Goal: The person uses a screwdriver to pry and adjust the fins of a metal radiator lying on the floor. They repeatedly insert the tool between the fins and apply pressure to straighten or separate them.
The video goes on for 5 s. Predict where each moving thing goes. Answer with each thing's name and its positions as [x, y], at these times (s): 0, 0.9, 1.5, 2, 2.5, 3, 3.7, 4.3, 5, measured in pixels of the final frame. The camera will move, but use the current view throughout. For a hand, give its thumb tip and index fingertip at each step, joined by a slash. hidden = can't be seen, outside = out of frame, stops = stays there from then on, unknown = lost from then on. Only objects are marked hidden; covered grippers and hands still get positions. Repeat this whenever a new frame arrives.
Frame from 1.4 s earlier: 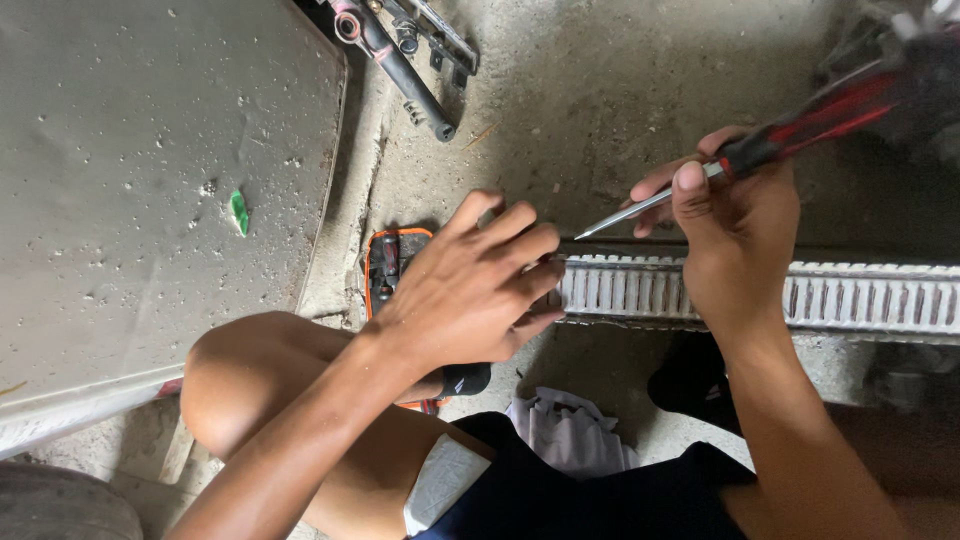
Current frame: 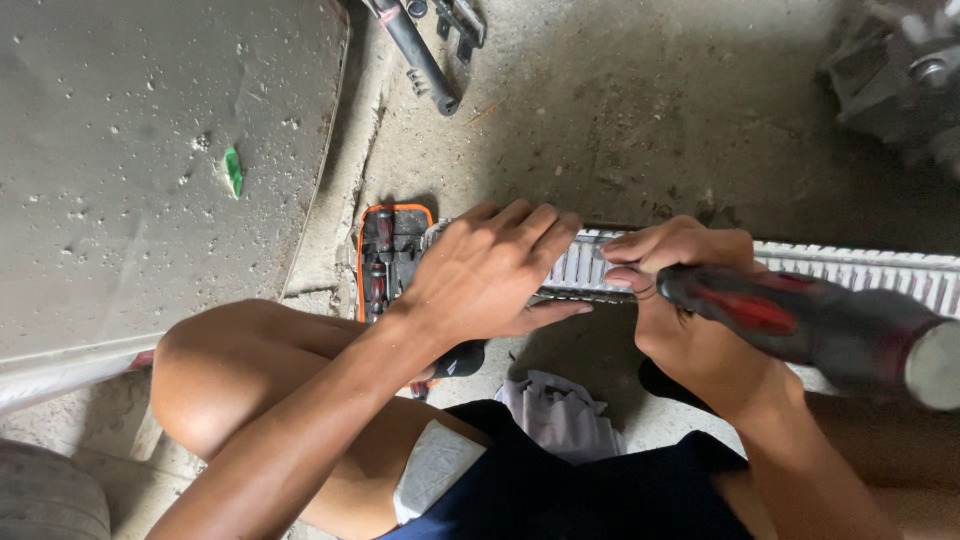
red and black flathead screwdriver: [720, 297] [693, 336] [867, 275] [922, 197] [720, 252] [698, 264] [682, 341] [677, 293] [692, 295]
long metal radiator: [765, 270] [761, 280] [685, 270] [696, 263] [720, 282] [701, 286] [683, 275] [684, 257] [684, 260]
left hand: [578, 312]/[566, 225] [583, 307]/[566, 220] [580, 309]/[568, 217] [542, 321]/[545, 198] [543, 312]/[531, 213] [551, 308]/[532, 217] [554, 306]/[531, 218] [560, 294]/[534, 208] [562, 293]/[540, 208]
right hand: [618, 267]/[652, 259] [599, 298]/[635, 285] [724, 240]/[781, 226] [759, 225]/[780, 221] [586, 257]/[607, 247] [577, 261]/[591, 263] [576, 274]/[590, 287] [571, 278]/[582, 287] [588, 252]/[596, 265]

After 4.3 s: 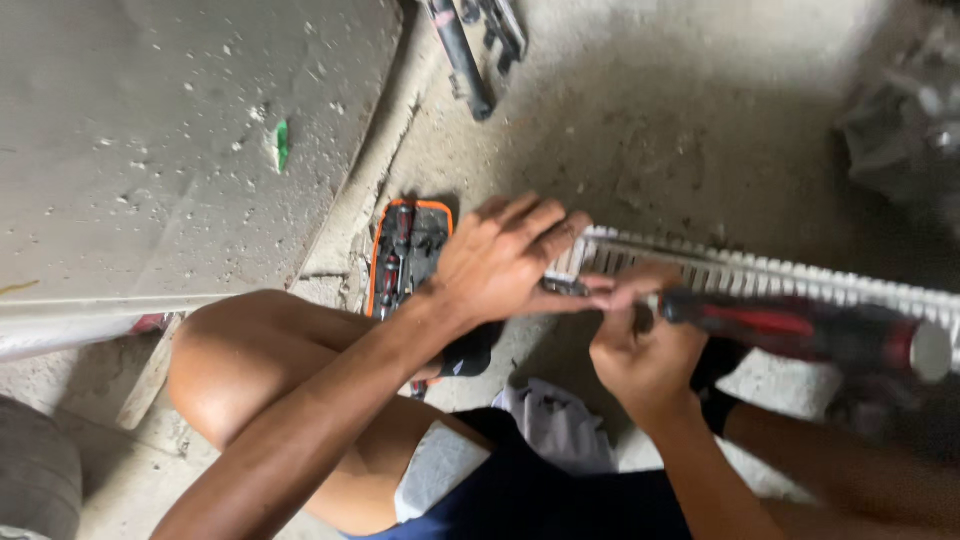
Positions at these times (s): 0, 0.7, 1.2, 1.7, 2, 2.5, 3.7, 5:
red and black flathead screwdriver: [713, 314] [728, 316] [723, 248] [751, 245] [764, 202] [782, 236] [836, 253] [766, 217]
long metal radiator: [720, 280] [724, 283] [777, 291] [804, 296] [812, 293] [822, 300] [688, 279] [753, 298]
left hand: [592, 303]/[579, 218] [594, 303]/[585, 218] [610, 298]/[596, 212] [620, 304]/[605, 216] [619, 304]/[605, 214] [619, 305]/[605, 217] [618, 312]/[602, 221] [545, 274]/[530, 262]
right hand: [607, 289]/[620, 298] [627, 266]/[637, 278] [649, 244]/[651, 253] [661, 242]/[667, 245] [665, 242]/[671, 244] [663, 242]/[681, 246] [693, 256]/[738, 258] [628, 227]/[661, 227]

